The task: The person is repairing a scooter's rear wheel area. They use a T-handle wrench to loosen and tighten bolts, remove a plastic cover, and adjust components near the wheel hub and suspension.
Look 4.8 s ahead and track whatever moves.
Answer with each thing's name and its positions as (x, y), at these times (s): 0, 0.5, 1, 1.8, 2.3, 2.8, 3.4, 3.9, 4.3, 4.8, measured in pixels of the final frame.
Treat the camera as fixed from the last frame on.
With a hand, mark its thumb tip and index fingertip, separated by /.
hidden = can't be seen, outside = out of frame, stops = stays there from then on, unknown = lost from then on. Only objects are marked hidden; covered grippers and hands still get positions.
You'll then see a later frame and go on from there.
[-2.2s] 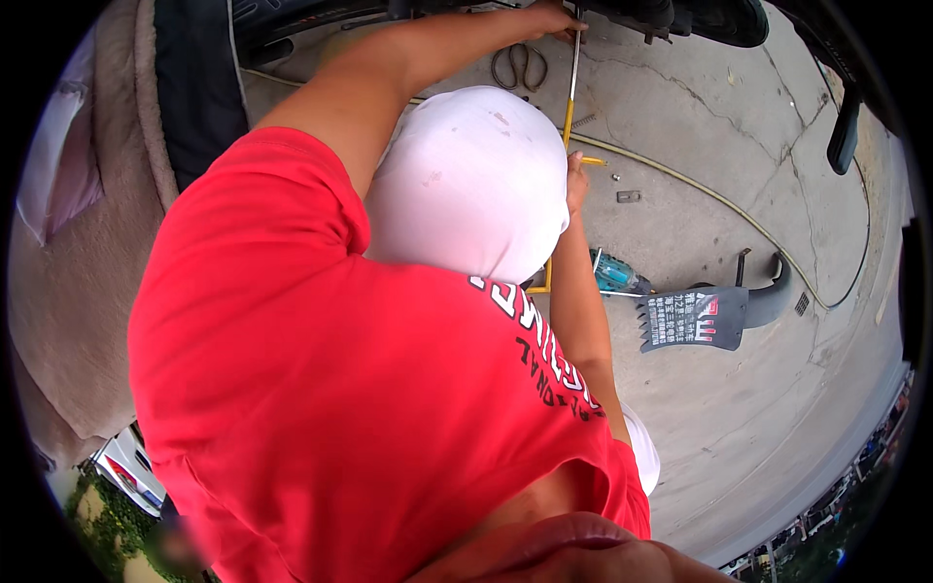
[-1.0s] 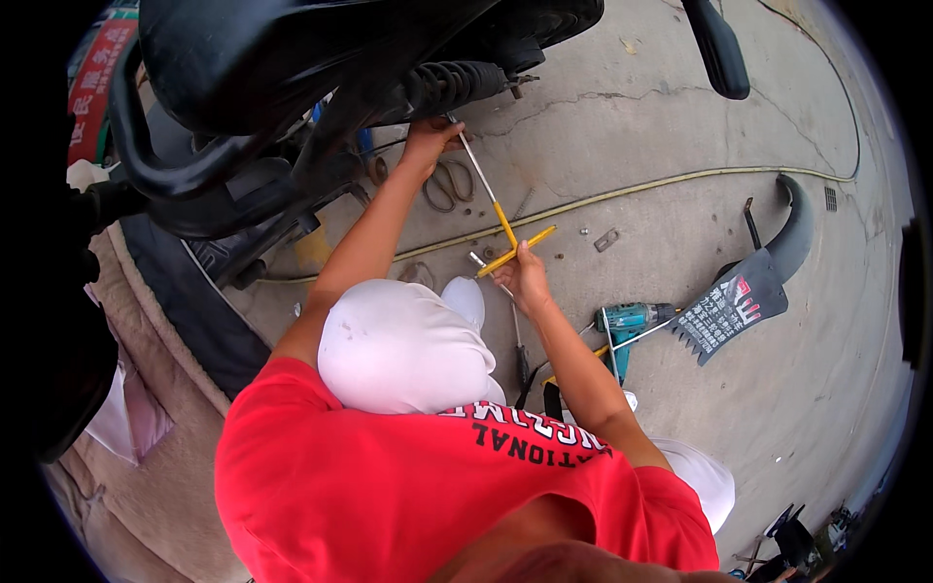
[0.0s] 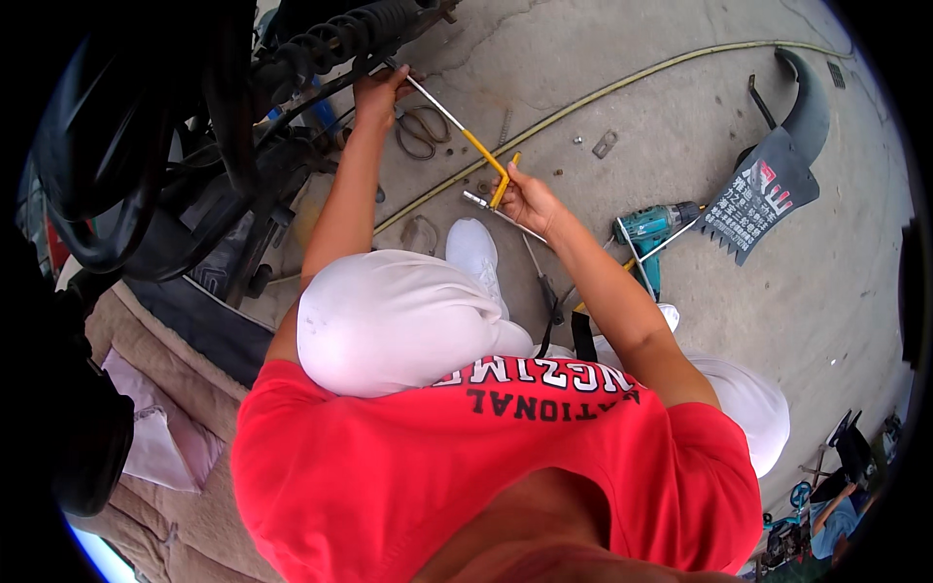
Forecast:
left hand: (407, 71)/(404, 65) (411, 68)/(403, 61) (409, 67)/(402, 59) (406, 70)/(402, 68) (406, 68)/(402, 60) (406, 66)/(402, 60) (399, 67)/(376, 47) (395, 66)/(366, 41) stops
right hand: (512, 163)/(497, 180) (501, 180)/(517, 164) (510, 161)/(495, 182) (498, 183)/(503, 176) (519, 153)/(508, 171) (508, 167)/(509, 171) (507, 157)/(502, 170) (499, 160)/(495, 175) (498, 162)/(491, 177) (491, 183)/(501, 173)

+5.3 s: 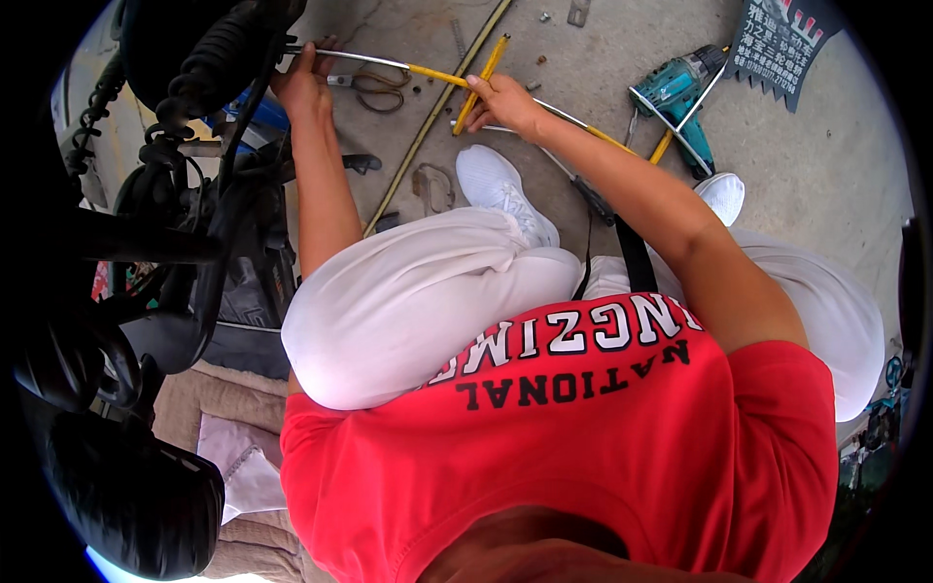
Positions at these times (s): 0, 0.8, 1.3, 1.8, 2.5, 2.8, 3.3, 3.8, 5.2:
left hand: (315, 47)/(277, 43) (312, 48)/(275, 45) (314, 47)/(278, 42) (317, 49)/(276, 44) (315, 47)/(275, 45) (317, 48)/(280, 44) (316, 48)/(279, 43) (321, 47)/(277, 43) (499, 50)/(464, 64)
right hand: (471, 73)/(468, 99) (468, 97)/(470, 112) (475, 92)/(484, 97) (472, 78)/(464, 106) (475, 85)/(480, 69) (455, 90)/(458, 81) (455, 88)/(458, 77) (458, 83)/(461, 81) (454, 67)/(459, 80)

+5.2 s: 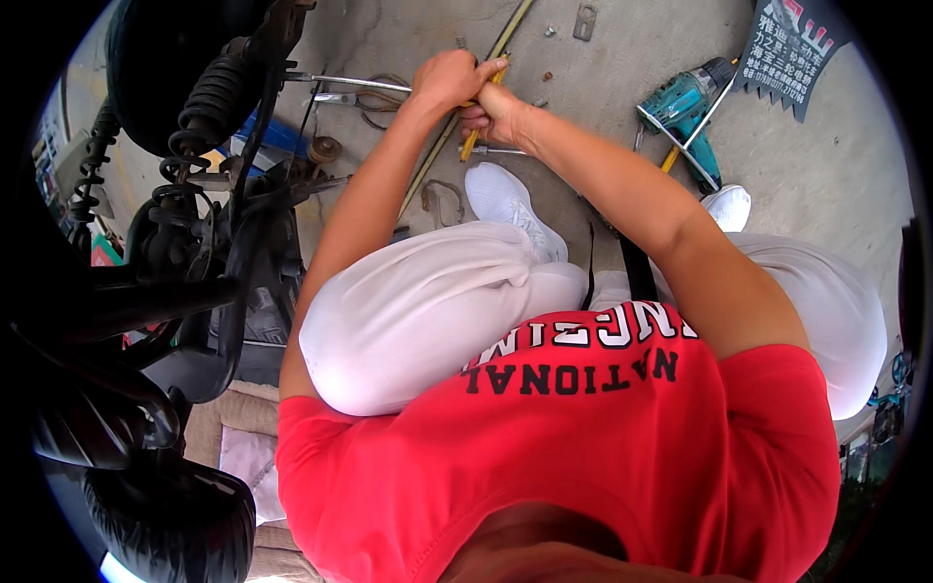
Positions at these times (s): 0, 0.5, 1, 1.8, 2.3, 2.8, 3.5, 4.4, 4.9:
yellow T-handle socket wrench: (414, 92) (416, 99) (415, 106) (413, 98) (416, 97) (420, 98) outside outside outside
small slotted metal plate: (585, 22) (585, 22) (585, 22) (585, 22) (585, 22) (585, 22) (585, 22) outside (323, 26)
left hand: (503, 65)/(468, 79) (477, 63)/(450, 72) (335, 67)/(343, 70) (503, 102)/(496, 95) (509, 84)/(488, 95) (489, 71)/(485, 67) (391, 53)/(402, 51) (269, 78)/(264, 85) (272, 74)/(266, 84)
right hand: (457, 84)/(463, 98) (452, 95)/(454, 111) (448, 120)/(443, 117) (456, 101)/(450, 102) (453, 90)/(446, 99) (458, 88)/(454, 106) (653, 2)/outside (475, 12)/outside (325, 32)/outside

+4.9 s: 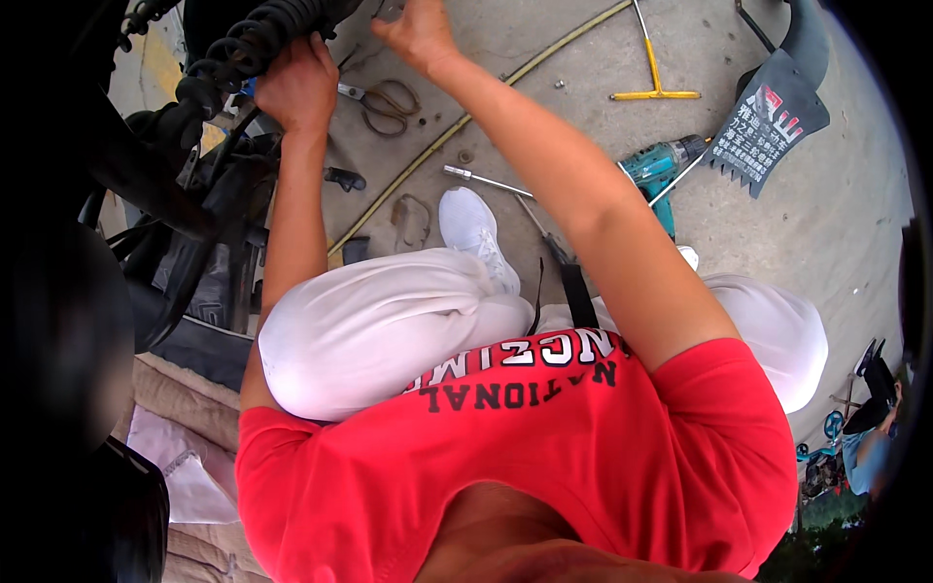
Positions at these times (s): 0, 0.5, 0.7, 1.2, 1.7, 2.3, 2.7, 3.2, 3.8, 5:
small dark hex nut: (496, 140) (496, 140) (496, 140) (496, 140) (487, 132) (368, 19) (358, 15) (356, 13) (358, 11) hidden
right hand: (377, 17)/outside (364, 13)/outside (364, 9)/outside (494, 3)/outside (499, 144)/(494, 137) (375, 7)/(372, 5) (364, 3)/(361, 2) (363, 0)/(360, 2) outside/(355, 14) outside/(521, 9)

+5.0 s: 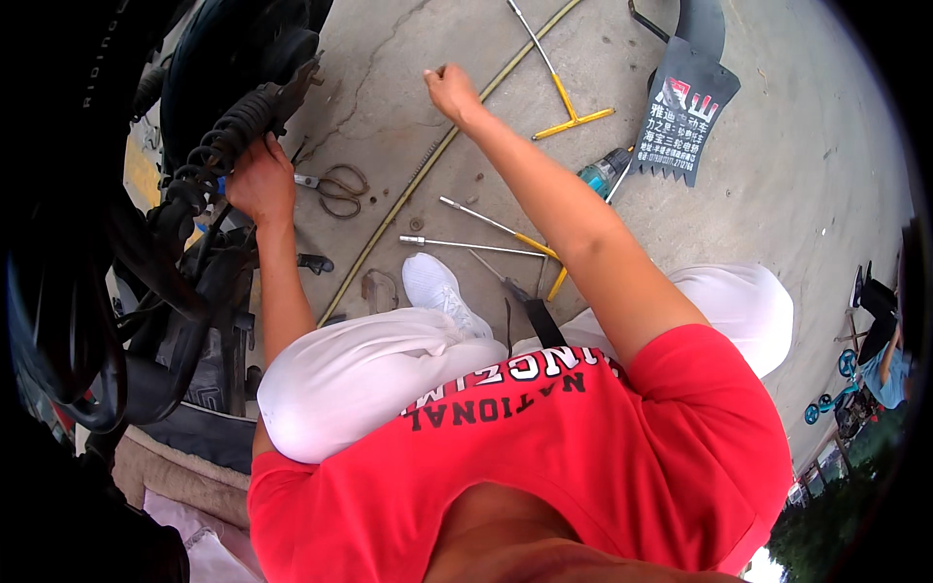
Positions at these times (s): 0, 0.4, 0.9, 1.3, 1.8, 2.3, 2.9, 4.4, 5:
yellow T-handle socket wrench: (558, 82) (537, 79) (422, 164) (407, 161) (409, 159) (406, 161) (401, 163) (409, 152) (414, 152)
left hand: (270, 130)/(258, 134) (272, 145)/(262, 142) (386, 121)/(393, 127) (373, 121)/(382, 126) (373, 120)/(383, 124) (373, 122)/(381, 126) (413, 151)/(424, 158) (387, 130)/(403, 139) (382, 125)/(399, 134)
right hand: (424, 73)/(437, 79) (538, 97)/(554, 99) (439, 179)/(453, 171) (426, 177)/(439, 170) (429, 171)/(437, 164) (426, 175)/(437, 172) (432, 168)/(417, 167) (464, 156)/(443, 186) (466, 159)/(447, 176)

